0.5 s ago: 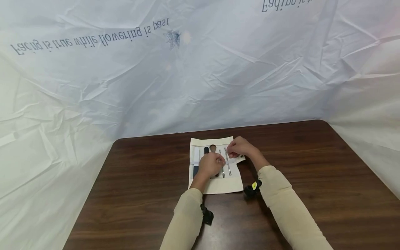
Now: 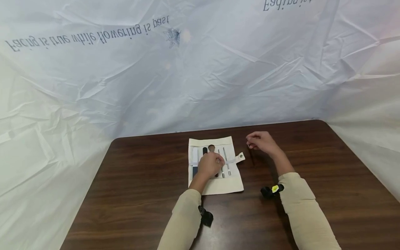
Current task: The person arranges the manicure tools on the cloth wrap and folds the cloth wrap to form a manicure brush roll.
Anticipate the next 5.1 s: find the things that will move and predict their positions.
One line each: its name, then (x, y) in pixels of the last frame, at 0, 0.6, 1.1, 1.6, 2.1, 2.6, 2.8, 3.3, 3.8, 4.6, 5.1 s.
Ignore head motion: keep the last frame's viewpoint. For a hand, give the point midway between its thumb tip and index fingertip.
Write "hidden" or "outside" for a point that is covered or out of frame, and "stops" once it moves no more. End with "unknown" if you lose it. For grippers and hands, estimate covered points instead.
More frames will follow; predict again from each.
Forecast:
thin red dotting tool: (251, 155) (251, 156) (248, 151) (232, 144) (229, 150) (233, 162) (233, 162) (233, 162) (219, 146) stops
left hand: (226, 164) (232, 162) (232, 163) (232, 163) (232, 162) (232, 162) (232, 162) (232, 163) (197, 145) (193, 141) (188, 148)
right hand: (249, 140) (252, 151) (247, 144) (230, 133) (228, 140) (231, 152) (232, 153) (232, 152) (249, 157) (243, 193) (248, 189)

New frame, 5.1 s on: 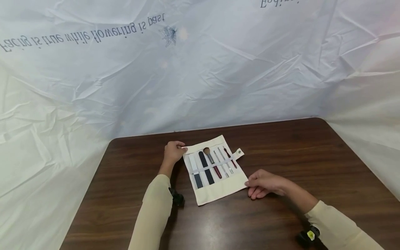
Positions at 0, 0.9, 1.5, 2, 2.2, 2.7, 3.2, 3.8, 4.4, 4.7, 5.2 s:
cream cloth tool wrap: (213, 167) (221, 168) (223, 163) (224, 163) (224, 164) (224, 163) (222, 157) stops
left hand: (187, 148) (188, 165) (196, 189) (194, 175) (196, 182) (198, 182) (197, 175) (199, 170) (201, 173) (199, 171) (193, 167)
right hand: (248, 189) (257, 165) (246, 140) (250, 152) (254, 169) (254, 178) (255, 167) (255, 163) (251, 164) (251, 164) (251, 155)

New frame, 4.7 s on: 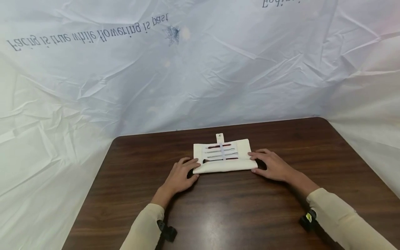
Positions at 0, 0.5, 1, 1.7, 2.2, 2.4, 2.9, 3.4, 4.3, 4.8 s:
left hand: (201, 171) (194, 166) (195, 165) (214, 162) (216, 162) stops
right hand: (252, 164) (252, 155) (249, 148) (249, 150) (228, 141) (223, 141) (222, 154) (224, 161) stops

